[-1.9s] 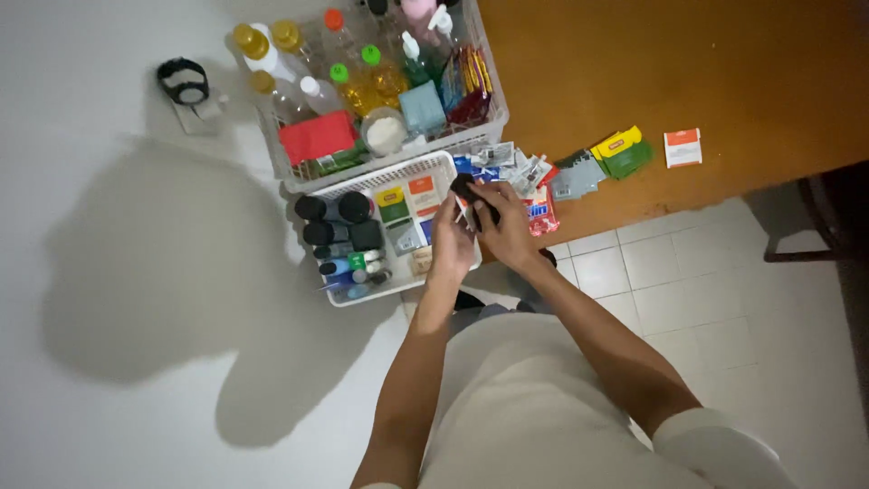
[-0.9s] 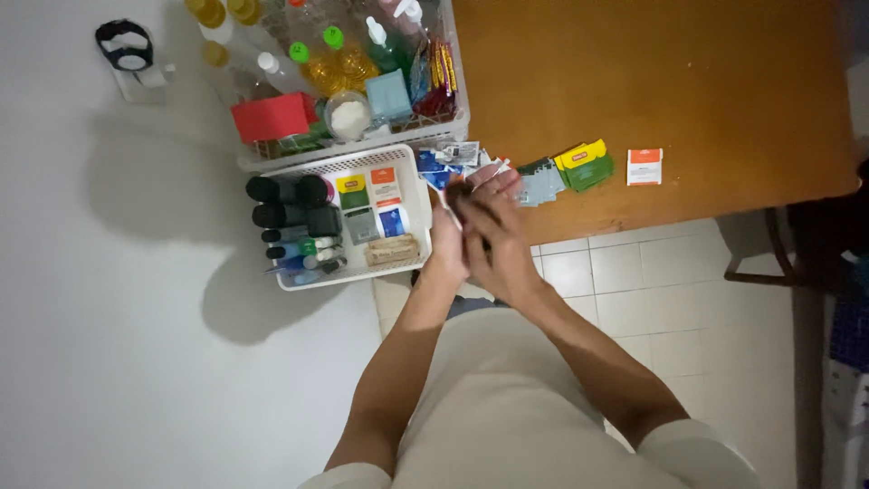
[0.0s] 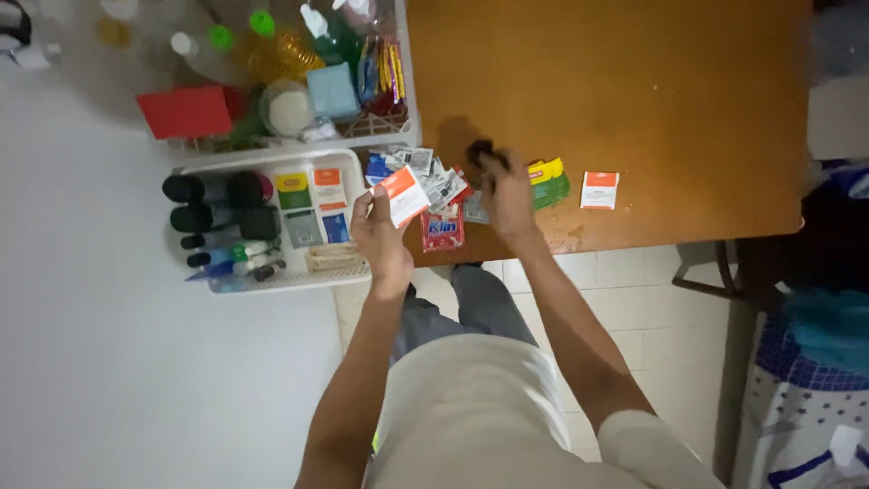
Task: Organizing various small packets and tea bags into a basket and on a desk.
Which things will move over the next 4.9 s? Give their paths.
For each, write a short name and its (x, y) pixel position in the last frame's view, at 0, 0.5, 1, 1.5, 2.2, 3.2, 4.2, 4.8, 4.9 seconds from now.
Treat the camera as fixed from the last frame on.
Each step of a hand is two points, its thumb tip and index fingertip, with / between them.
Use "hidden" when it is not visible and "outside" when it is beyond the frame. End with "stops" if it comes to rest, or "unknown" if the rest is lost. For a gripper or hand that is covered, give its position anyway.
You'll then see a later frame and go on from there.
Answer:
black cloth: (485, 155) (493, 140) (493, 140) (493, 140) (493, 140) (493, 140) (489, 137) (328, 233) (344, 226)
orange and white tea packet: (402, 196) (349, 235) (278, 251) (314, 192) stops
orange and white tea packet: (599, 190) (599, 190) (599, 190) (599, 190) (599, 190) (583, 195) (426, 213) (336, 245) (319, 251)
left hand: (375, 192)/(384, 190) (322, 228)/(332, 225) (251, 249)/(268, 245) (234, 271)/(245, 256) (247, 267)/(256, 253) (503, 242)/(506, 231) (425, 208)/(431, 204) (311, 232)/(347, 222) (305, 240)/(325, 224)
right hand: (490, 176)/(483, 154) (419, 209)/(419, 206) (296, 260)/(304, 258) (326, 197)/(331, 201) (295, 224)/(294, 207) (589, 210)/(602, 205) (500, 160)/(494, 131) (330, 267)/(320, 234) (353, 255)/(340, 226)

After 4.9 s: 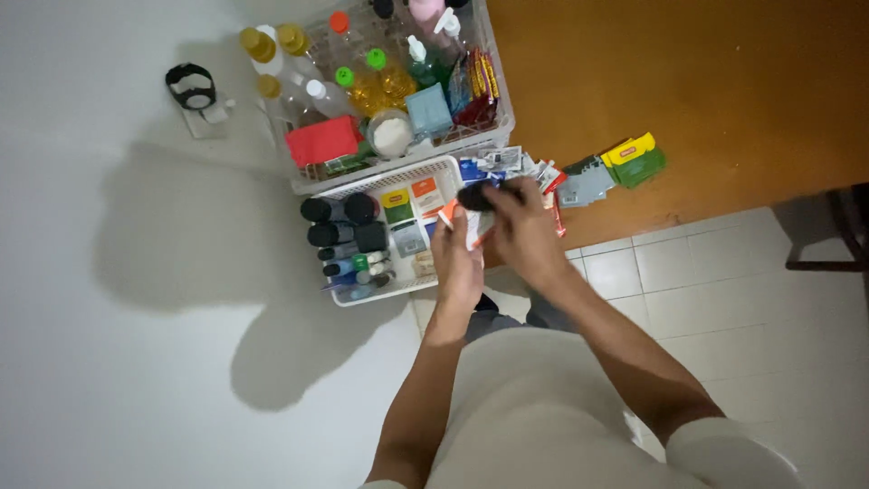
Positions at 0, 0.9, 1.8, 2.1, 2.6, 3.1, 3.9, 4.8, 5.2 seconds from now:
black cloth: (483, 196) (575, 199) (598, 116) (603, 121) stops
orange and white tea packet: (462, 221) (492, 211) (526, 213) (484, 227) (422, 229) (421, 195) stops
left hand: (452, 210)/(464, 197) (479, 206)/(480, 201) (516, 206)/(521, 202) (470, 225)/(478, 219) (387, 261)/(387, 248) (359, 292)/(363, 279) (369, 287)/(369, 272) (557, 234)/(556, 225) (565, 190)/(549, 181)
right hand: (501, 216)/(489, 189) (586, 221)/(582, 191) (610, 134)/(606, 107) (541, 184)/(541, 178) (442, 239)/(442, 239) (424, 202)/(431, 206) (410, 247)/(400, 231) (578, 190)/(601, 181) (594, 189)/(602, 194)

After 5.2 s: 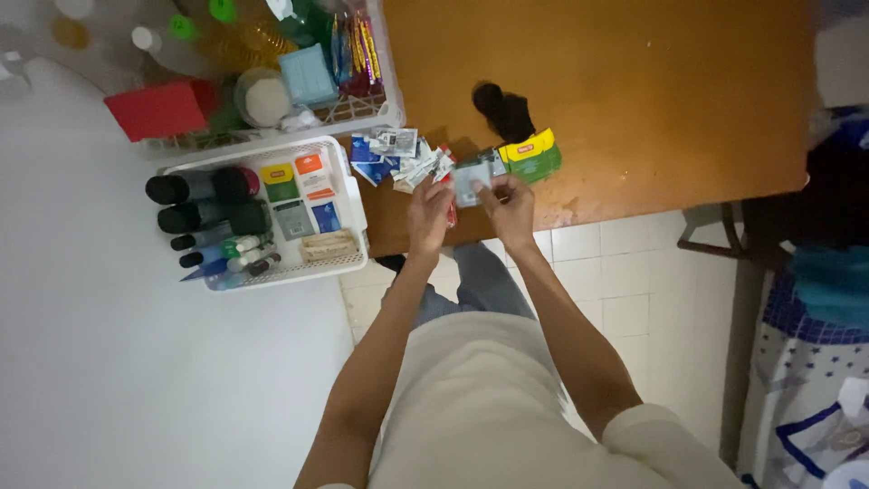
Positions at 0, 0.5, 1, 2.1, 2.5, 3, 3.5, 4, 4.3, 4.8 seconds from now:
black cloth: (504, 111) (496, 107) (374, 200) (248, 297) (284, 257) (369, 236) (434, 192) (474, 91) (467, 102) (467, 102)
gray and dark green tea packet: (471, 181) (436, 190) (373, 211) (263, 250) (312, 280) (354, 238) (392, 201) (369, 220) (326, 243) (296, 229)
left hand: (447, 187)/(434, 175) (421, 178)/(426, 173) (345, 192)/(370, 183) (218, 266)/(271, 229) (260, 263)/(317, 228) (313, 221)/(342, 216) (362, 190)/(375, 183) (342, 220)/(353, 211) (295, 249)/(304, 234) (222, 298)/(223, 279)
right hand: (477, 186)/(485, 192) (503, 132)/(498, 99) (377, 239)/(353, 211) (256, 336)/(211, 316) (282, 331)/(239, 305) (347, 296)/(328, 256) (459, 225)/(437, 197) (463, 115)/(459, 90) (343, 238)/(346, 226) (297, 242)/(302, 233)

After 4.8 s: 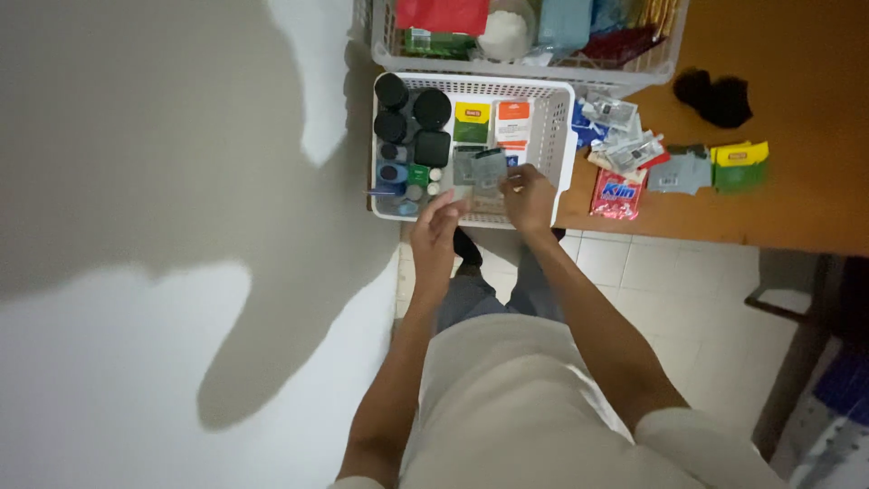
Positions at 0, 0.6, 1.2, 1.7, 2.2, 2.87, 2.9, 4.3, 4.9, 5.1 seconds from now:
black cloth: (713, 98) (713, 98) (713, 98) (713, 98) (713, 98) (716, 98) (710, 99) (594, 178) (628, 195) (600, 207)
gray and dark green tea packet: (486, 170) (472, 162) stops
gray and dark green tea packet: hidden hidden hidden (685, 170) (700, 174) (700, 160) (700, 158) (568, 169) (613, 190) (623, 191)
left hand: (455, 212)/(453, 194) (435, 221)/(440, 206) (483, 210)/(488, 195) (651, 207)/(658, 198) (681, 187)/(678, 178) (695, 149)/(687, 145) (695, 149)/(686, 144) (547, 147)/(567, 142) (588, 165)/(607, 166) (629, 169)/(673, 172)
right hand: (503, 182)/(509, 175) (480, 186)/(477, 167) (511, 196)/(507, 177) (674, 180)/(712, 178) (705, 184)/(719, 187) (726, 120)/(741, 90) (722, 123)/(732, 93) (606, 246)/(602, 211) (686, 220)/(691, 189) (642, 255)/(630, 229)

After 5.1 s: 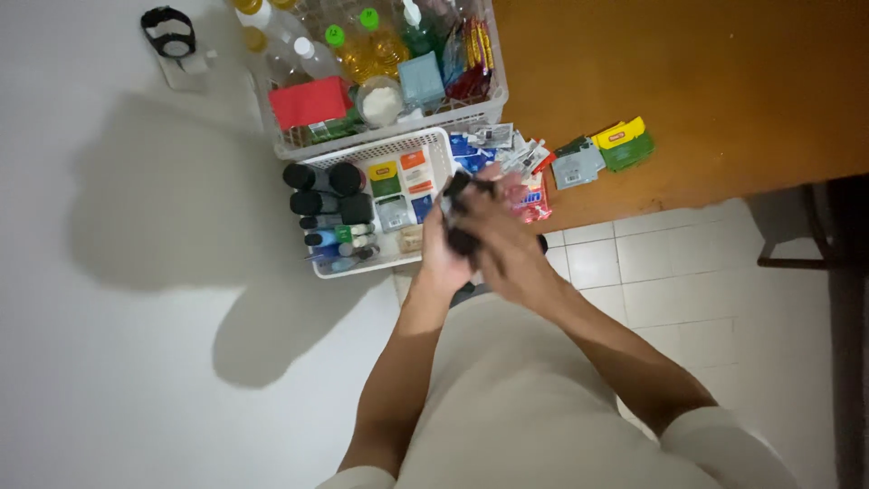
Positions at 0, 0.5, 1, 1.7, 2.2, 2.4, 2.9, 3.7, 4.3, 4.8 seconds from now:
black cloth: (463, 217) (507, 215) (564, 154) (572, 100) stops
gray and dark green tea packet: (449, 201) (490, 175) (530, 154) (471, 195) (407, 207) (394, 213) (396, 209) (385, 212) stops
gray and dark green tea packet: hidden hidden hidden hidden hidden hidden hidden (580, 149) (585, 157) (556, 157)
left hand: (450, 182)/(495, 172) (485, 155)/(522, 159) (513, 130)/(517, 133) (457, 191)/(453, 183) (372, 230)/(361, 219) (339, 247)/(334, 235) (325, 258)/(324, 248) (466, 208)/(467, 202) (548, 188)/(549, 179) (554, 153)/(552, 155)
right hand: (483, 249)/(453, 231) (535, 237)/(517, 204) (590, 181)/(574, 151) (540, 117)/(542, 101) (412, 218)/(416, 207) (402, 217)/(406, 208) (394, 216)/(405, 205) (561, 172)/(574, 163) (585, 169)/(606, 162) (577, 139)/(580, 135)

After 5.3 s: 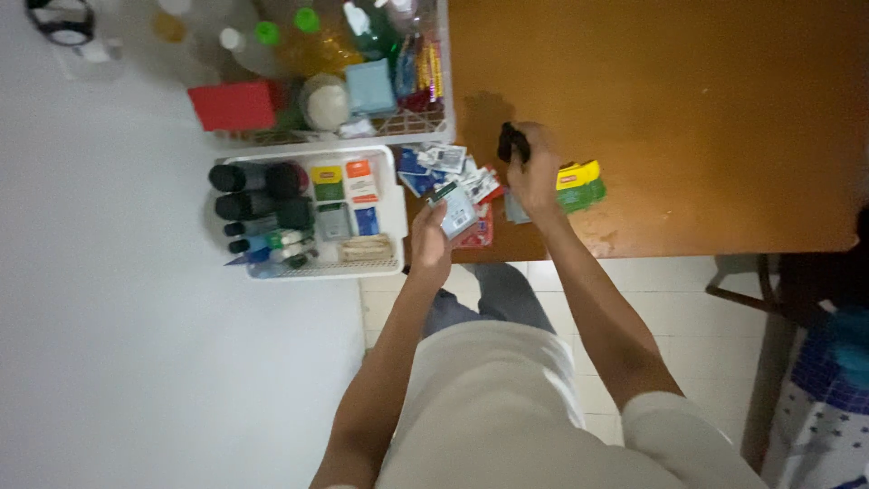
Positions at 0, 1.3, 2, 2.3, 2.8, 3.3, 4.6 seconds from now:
black cloth: (513, 143) (333, 273) (402, 272) (435, 251) (507, 165) (518, 131) (518, 131)
gray and dark green tea packet: (454, 209) (296, 285) (369, 248) (412, 228) (426, 243) (386, 248) (305, 236)
left hand: (442, 200)/(455, 191) (283, 267)/(344, 233) (346, 227)/(363, 226) (393, 228)/(404, 223) (405, 233)/(414, 231) (365, 245)/(380, 244) (238, 299)/(249, 290)
right hand: (515, 150)/(513, 125) (324, 304)/(291, 281) (393, 308)/(364, 272) (426, 292)/(397, 255) (512, 171)/(508, 149) (443, 196)/(447, 194) (315, 243)/(327, 234)

